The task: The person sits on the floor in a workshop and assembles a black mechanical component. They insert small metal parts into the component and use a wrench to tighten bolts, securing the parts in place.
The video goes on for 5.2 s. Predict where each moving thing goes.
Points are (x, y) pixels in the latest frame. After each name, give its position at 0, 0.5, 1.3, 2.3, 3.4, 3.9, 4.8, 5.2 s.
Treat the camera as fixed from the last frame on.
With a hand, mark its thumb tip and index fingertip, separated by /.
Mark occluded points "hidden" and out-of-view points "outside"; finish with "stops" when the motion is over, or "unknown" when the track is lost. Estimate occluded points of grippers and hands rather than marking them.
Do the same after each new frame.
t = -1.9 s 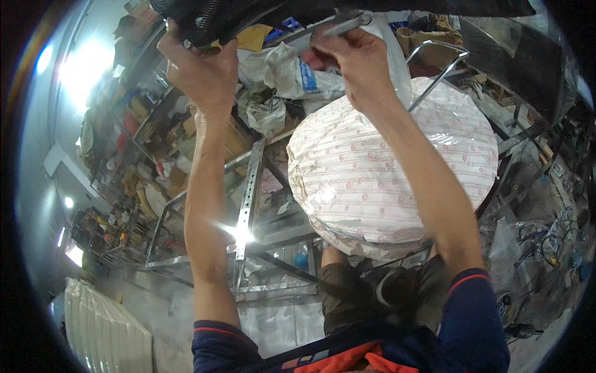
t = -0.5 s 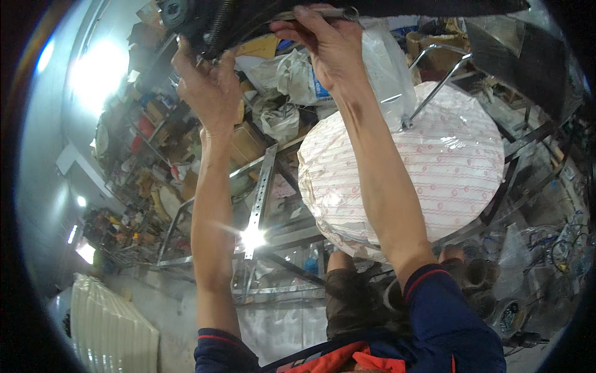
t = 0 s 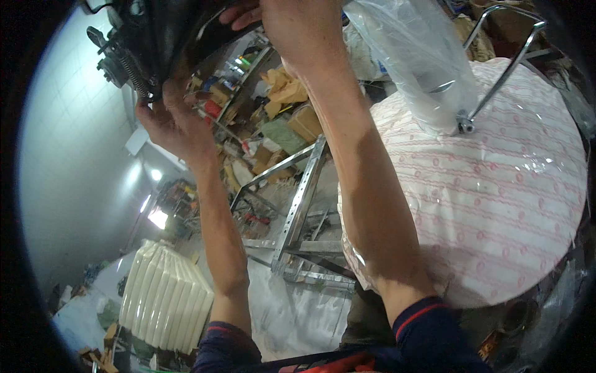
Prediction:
silver combination wrench: (234, 32) (220, 70) (220, 74) hidden (254, 5) outside (427, 103) (332, 28)
left hand: (167, 87)/(155, 86) (158, 91)/(153, 90) (206, 53)/(125, 67) (171, 78)/(121, 86) (175, 76)/(123, 80) (185, 70)/(134, 94) (226, 29)/(213, 13) (236, 32)/(220, 11)
right hand: outside (212, 57)/(213, 78) (208, 46)/(212, 68) outside/(240, 8) (220, 14)/(218, 25) (267, 3)/(264, 8) (416, 82)/(408, 62) (336, 42)/(344, 34)

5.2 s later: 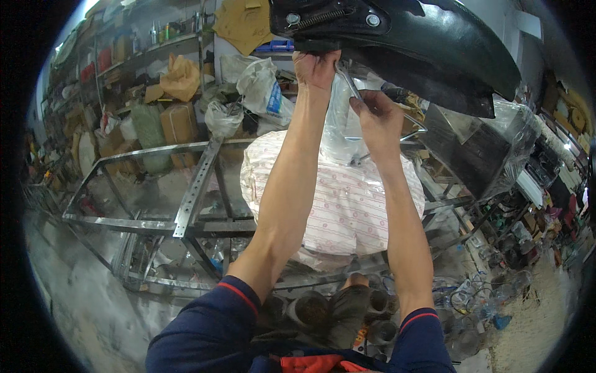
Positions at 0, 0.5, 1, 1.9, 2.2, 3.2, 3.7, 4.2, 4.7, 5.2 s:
silver combination wrench: (357, 93) (354, 82) (344, 77) (333, 58) (333, 57) (318, 58) (325, 58) (326, 55) (342, 53) (354, 79)
left hand: (298, 38)/(311, 21) (292, 36)/(306, 22) (292, 33)/(303, 20) (268, 31)/(298, 29) (275, 26)/(298, 30) (270, 32)/(298, 30) (272, 29)/(299, 26) (276, 27)/(293, 26) (280, 42)/(296, 32) (333, 31)/(336, 27)
right hand: (356, 100)/(356, 98) (358, 92)/(351, 95) (343, 76)/(336, 78) (333, 58)/(326, 60) (334, 59)/(330, 64) (319, 62)/(310, 66) (328, 61)/(321, 62) (330, 52)/(324, 57) (343, 55)/(339, 59) (354, 80)/(347, 84)

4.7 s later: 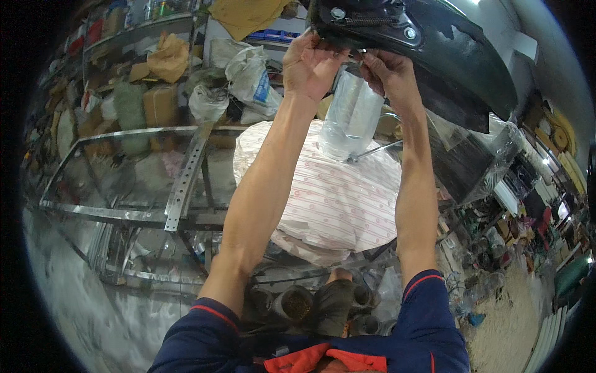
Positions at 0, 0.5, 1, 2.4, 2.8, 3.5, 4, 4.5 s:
silver combination wrench: (363, 53) (371, 80) (377, 84) (368, 60) (373, 62) (368, 58) (357, 58) (368, 66)
left hand: (304, 31)/(320, 24) (352, 29)/(356, 26) (366, 22)/(376, 22) (344, 36)/(346, 45) (355, 31)/(360, 32) (345, 22)/(356, 24) (343, 22)/(359, 32) (346, 45)/(345, 36)
right hand: (364, 55)/(358, 59) (371, 81)/(363, 84) (373, 83)/(369, 88) (364, 62)/(359, 55) (371, 65)/(367, 57) (364, 59)/(358, 53) (353, 57)/(348, 52) (365, 67)/(358, 57)

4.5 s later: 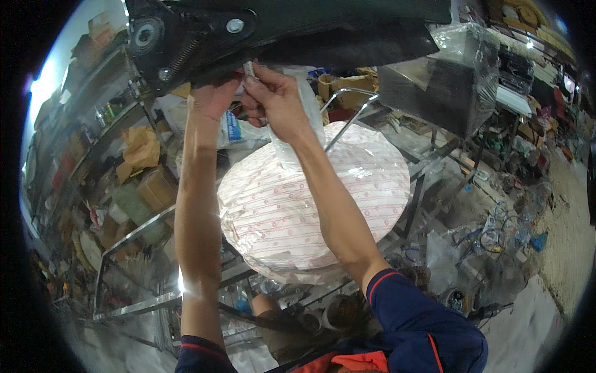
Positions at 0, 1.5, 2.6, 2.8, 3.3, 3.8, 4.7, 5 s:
silver combination wrench: (250, 76) (226, 82) (224, 83) (219, 87) (210, 94) (206, 96) (236, 81) (242, 78)
left hand: (235, 66)/(235, 55) (149, 98)/(188, 69) (150, 89)/(186, 71) (149, 87)/(184, 67) (146, 96)/(178, 75) (142, 99)/(168, 88) (176, 95)/(182, 85) (207, 78)/(212, 73)
right hand: (247, 81)/(237, 76) (228, 86)/(226, 81) (228, 90)/(227, 88) (223, 93)/(224, 94) (215, 99)/(217, 98) (210, 102)/(209, 101) (238, 85)/(239, 84) (244, 81)/(243, 80)

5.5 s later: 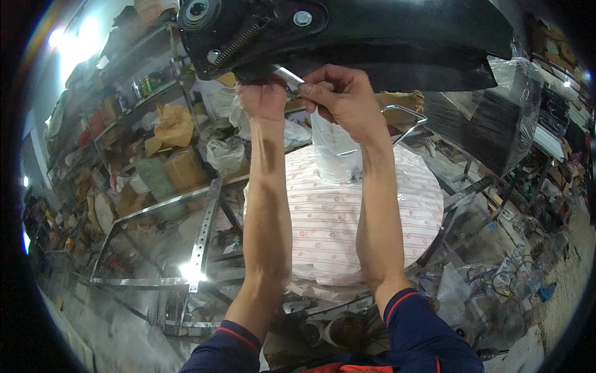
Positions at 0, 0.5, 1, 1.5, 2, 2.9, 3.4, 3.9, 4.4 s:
silver combination wrench: (302, 85) (298, 108) (308, 111) (309, 96) (286, 80) (260, 81) (265, 73) hidden hidden
left hand: (238, 67)/(244, 50) (234, 78)/(241, 55) (235, 87)/(236, 87) (201, 94)/(220, 66) (192, 90)/(223, 61) (256, 99)/(252, 92) (243, 88)/(240, 73) (209, 94)/(225, 64) (208, 95)/(225, 65)
right hand: (303, 87)/(302, 86) (301, 111)/(301, 111) (316, 115)/(316, 117) (315, 102)/(314, 103) (290, 85)/(289, 82) (269, 90)/(270, 90) (272, 80)/(271, 79) (285, 83)/(282, 82) (290, 73)/(293, 71)

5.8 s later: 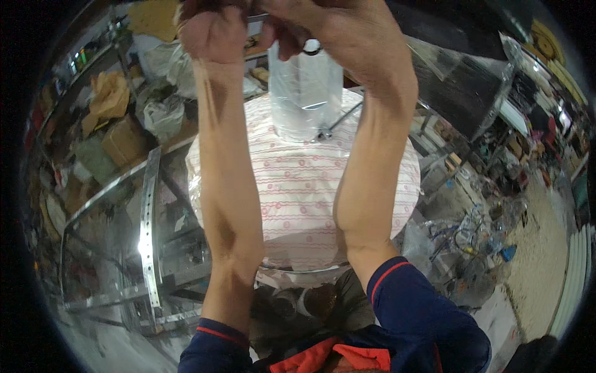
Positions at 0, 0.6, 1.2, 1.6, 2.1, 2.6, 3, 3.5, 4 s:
silver combination wrench: (279, 21) (281, 2) (304, 11) (332, 7) (339, 6) outside outside outside outside
left hand: (181, 2)/outside outside (176, 3)/(175, 7) outside (163, 2)/outside (149, 1)/outside (202, 4)/outside (111, 17)/outside (99, 21)/outside
right hand: outside/(268, 17) outside/(288, 23) (316, 13)/(318, 32) (347, 14)/(340, 19) (354, 12)/(346, 20) (325, 7)/(320, 17) outside/(286, 7) outside outside

